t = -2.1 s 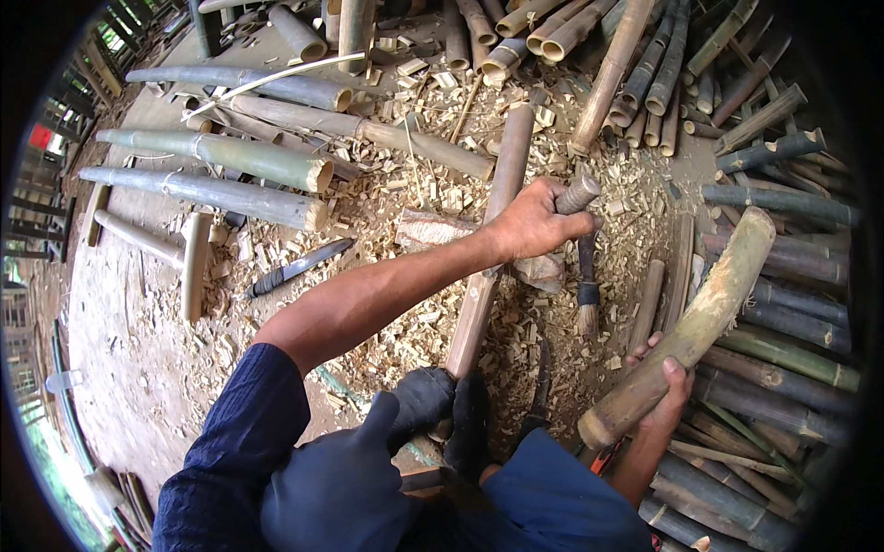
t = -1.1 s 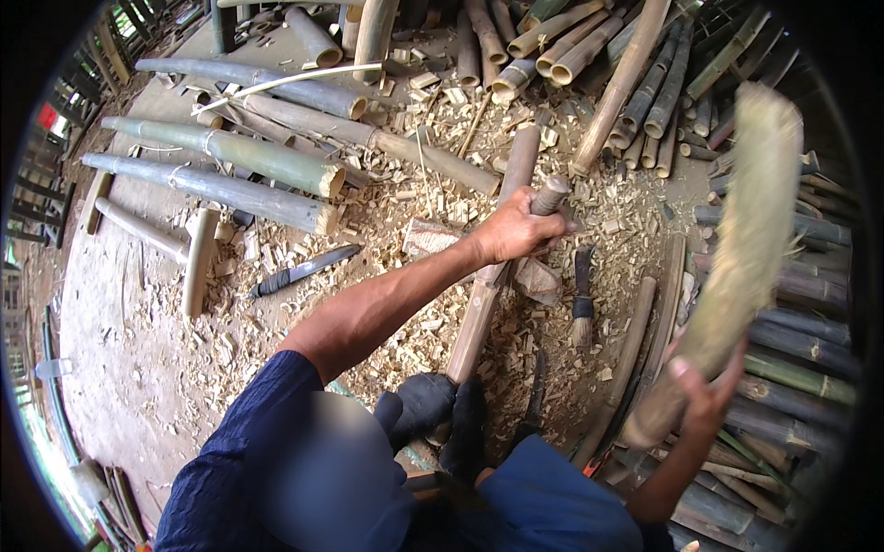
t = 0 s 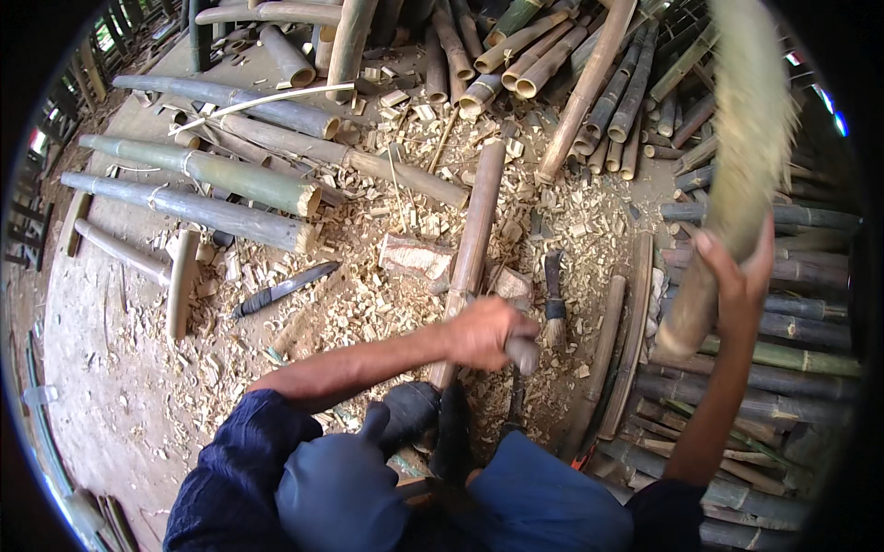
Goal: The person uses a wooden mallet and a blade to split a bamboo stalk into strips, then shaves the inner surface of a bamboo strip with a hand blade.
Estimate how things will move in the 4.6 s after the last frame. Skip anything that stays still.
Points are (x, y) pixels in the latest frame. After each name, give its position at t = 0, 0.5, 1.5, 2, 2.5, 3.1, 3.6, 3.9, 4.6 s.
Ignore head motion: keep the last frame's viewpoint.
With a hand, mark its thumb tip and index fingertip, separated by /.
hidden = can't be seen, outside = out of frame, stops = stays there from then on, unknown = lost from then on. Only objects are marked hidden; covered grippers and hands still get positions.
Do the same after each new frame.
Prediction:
thick bamboo mallet: (742, 172) (646, 309) (634, 323) (631, 322) (629, 319) (628, 267) (633, 258) (700, 287) (677, 339)
wooden-handled chisel: (495, 328) (535, 237) (530, 259) (530, 257) (528, 252) (522, 255) (514, 250) (531, 254) (530, 325)
left hand: (514, 319)/(519, 322) (587, 245)/(574, 240) (580, 265)/(559, 273) (579, 265)/(555, 272) (576, 261)/(557, 268) (564, 260)/(559, 266) (553, 256)/(547, 259) (558, 259)/(546, 255) (572, 340)/(551, 344)
right hand: (702, 236)/(733, 189) (607, 351)/(632, 316) (601, 361)/(622, 327) (599, 360)/(618, 325) (597, 361)/(618, 324) (620, 316)/(659, 267) (623, 307)/(647, 263) (665, 318)/(683, 288) (639, 382)/(651, 345)

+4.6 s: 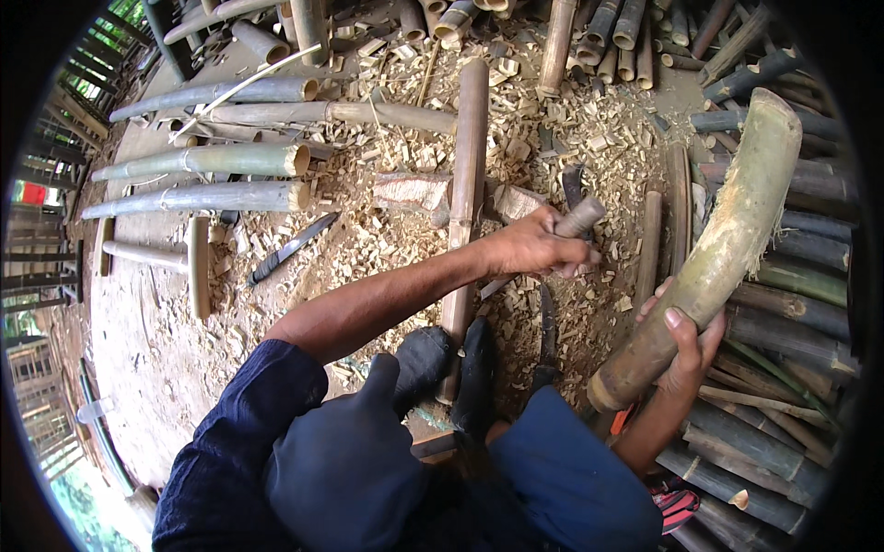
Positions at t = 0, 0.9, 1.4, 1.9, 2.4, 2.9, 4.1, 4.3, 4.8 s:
thick bamboo mallet: (721, 255) (702, 252) (613, 219) (626, 233) (688, 252) (668, 275) (650, 265) (719, 190) (598, 153)
wooden-handled chisel: (541, 248) (520, 247) (513, 249) (510, 244) (518, 315) (553, 290) (480, 203) (470, 204) (457, 216)
left hand: (593, 263)/(571, 269) (573, 257)/(545, 270) (554, 255)/(540, 269) (558, 247)/(543, 258) (538, 321)/(531, 318) (588, 296)/(588, 277) (539, 193)/(520, 206) (518, 188)/(506, 202) (504, 195)/(497, 200)
right hand: (677, 312)/(692, 266) (660, 314)/(671, 268) (605, 289)/(645, 219) (615, 315)/(656, 243) (652, 310)/(695, 259) (636, 331)/(673, 280) (621, 325)/(658, 270) (652, 273)/(699, 197) (596, 250)/(621, 145)

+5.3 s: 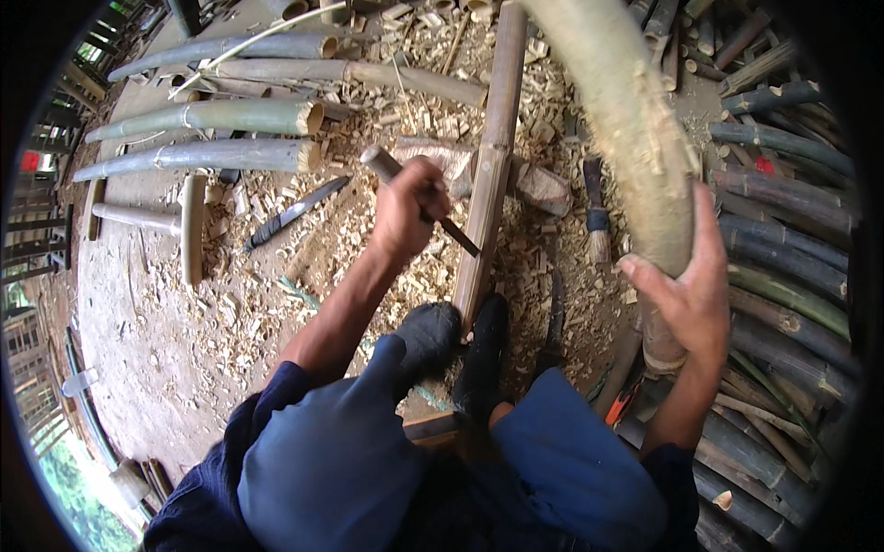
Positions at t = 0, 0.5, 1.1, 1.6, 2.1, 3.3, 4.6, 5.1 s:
thick bamboo mallet: (649, 172) (641, 175) (609, 177) (641, 266) (623, 328) stops
wooden-handled chisel: (421, 200) (416, 217) (491, 219) (432, 215) (423, 216) (361, 265) stops
brown bamboo stalk: (493, 155) (493, 155) (493, 155) (493, 155) (493, 155) (488, 215) stops
thin bamboo strip: hidden hidden hidden hidden hidden hidden (492, 165) (488, 98)
left hand: (421, 153)/(420, 176) (415, 164)/(421, 187) (529, 196)/(524, 206) (445, 169)/(441, 187) (424, 167)/(423, 188) (473, 275)/(462, 286) (483, 230)/(490, 253) (501, 248)/(500, 274)
right hand: (634, 261)/(685, 172) (626, 271)/(682, 182) (629, 265)/(657, 161) (608, 300)/(652, 273) (513, 302)/(527, 302) (448, 369)/(460, 364) (449, 408)/(465, 403) (454, 409)/(462, 396)

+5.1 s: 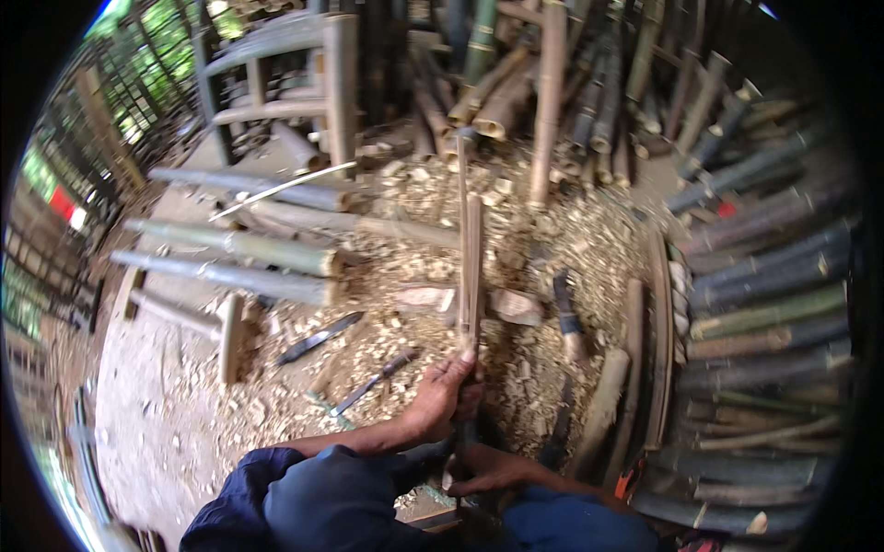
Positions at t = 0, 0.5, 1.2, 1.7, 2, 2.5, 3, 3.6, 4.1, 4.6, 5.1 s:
wooden-handled chisel: (376, 379) (376, 379) (357, 347) stops
hooked knife with wrapped wooden handle: (569, 319) (569, 319) (569, 319) (593, 329) (551, 361) (510, 395) (506, 370) (495, 398) (512, 407) (546, 393) (508, 381)
thin bamboo strip: (464, 241) (288, 171) (200, 212) stops
left hand: (475, 353)/(477, 372) (313, 197)/(319, 202) (371, 330)/(360, 317) (477, 383)/(463, 375) (484, 383)/(466, 373) (481, 389)/(463, 376) (483, 388)/(461, 373) (485, 389)/(459, 372) (481, 380)/(461, 356) (483, 261)/(487, 264) (465, 364)/(450, 346)
right hand: (452, 489)/(461, 480) (509, 402)/(513, 408) (571, 359)/(577, 356) (580, 337)/(579, 324) (554, 354)/(543, 339) (498, 387)/(493, 379) (488, 358)/(487, 363) (486, 380)/(481, 378) (506, 393)/(498, 382) (552, 378)/(541, 368) (513, 359)/(498, 352)

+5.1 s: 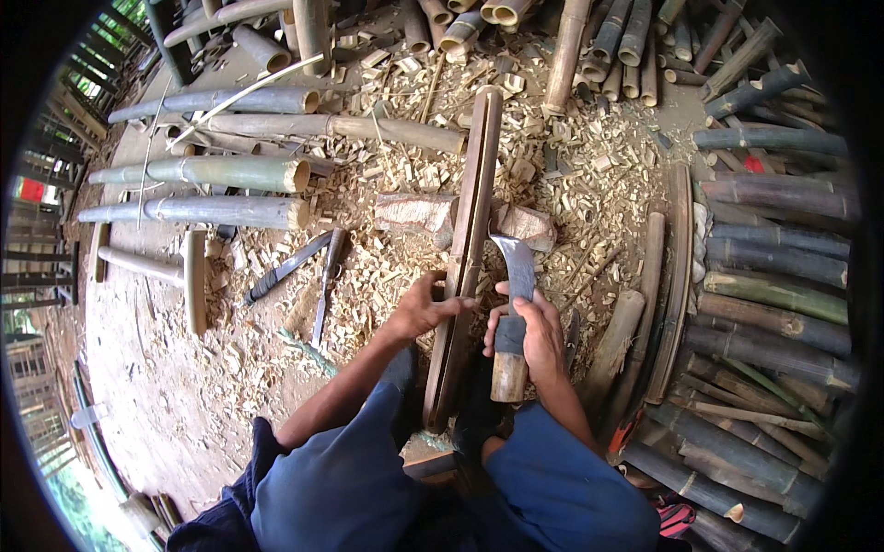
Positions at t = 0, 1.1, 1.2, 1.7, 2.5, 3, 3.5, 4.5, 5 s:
hooked knife with wrapped wooden handle: (512, 324) (489, 295) (490, 299) (498, 226) (555, 152) (523, 308) (508, 327) (494, 312) (491, 307)
left hand: (461, 297)/(443, 272) (476, 301)/(454, 286) (476, 299)/(454, 287) (476, 294)/(453, 283) (470, 306)/(446, 281) (401, 153)/(401, 158) (456, 291)/(421, 263) (482, 306)/(453, 292) (473, 297)/(450, 281)
right hand: (521, 300)/(502, 288) (495, 272)/(481, 265) (497, 274)/(482, 268) (503, 206)/(489, 205) (548, 120)/(531, 120) (524, 284)/(519, 272) (507, 308)/(499, 318) (493, 313)/(498, 287) (487, 300)/(493, 286)

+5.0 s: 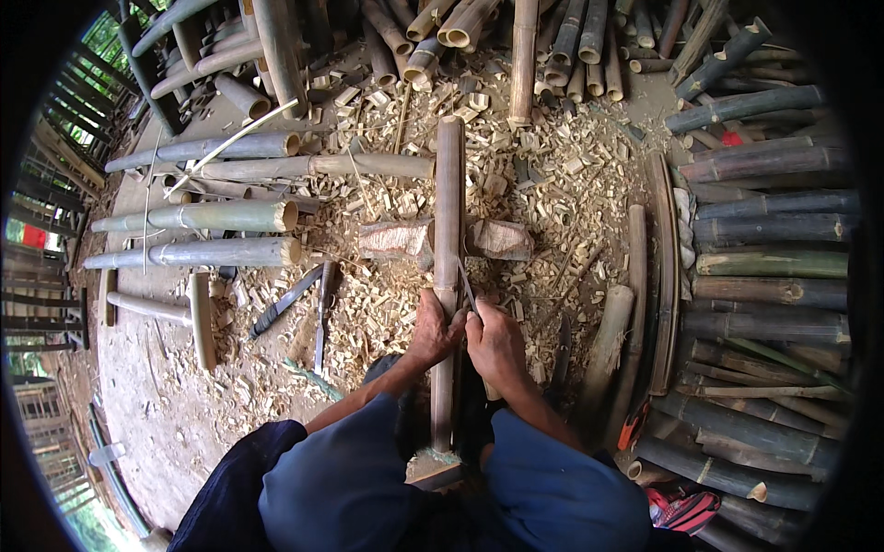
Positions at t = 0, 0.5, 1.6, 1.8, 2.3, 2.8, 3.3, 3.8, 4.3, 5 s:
brown bamboo stalk: (447, 283) (450, 287) (451, 282) (450, 284) (447, 291) (448, 296) (448, 302) stops
hooked knife with wrapped wooden handle: (477, 320) (473, 295) (496, 275) (486, 327) (476, 327) (499, 332) (486, 269) (494, 208) (484, 344) (483, 347)
left hand: (463, 313)/(439, 300) (469, 317)/(444, 305) (459, 317)/(453, 294) (461, 315)/(454, 295) (467, 322)/(439, 310) (467, 329)/(440, 320) (465, 334)/(438, 322) (464, 332)/(445, 317) (458, 333)/(440, 311) (463, 344)/(458, 329)
right hand: (471, 314)/(477, 300) (471, 281)/(476, 273) (492, 243)/(481, 231) (488, 299)/(475, 291) (478, 301)/(468, 300) (502, 304)/(490, 293) (485, 246)/(476, 242) (491, 177)/(480, 175) (484, 318)/(472, 307) (472, 334)/(475, 332)

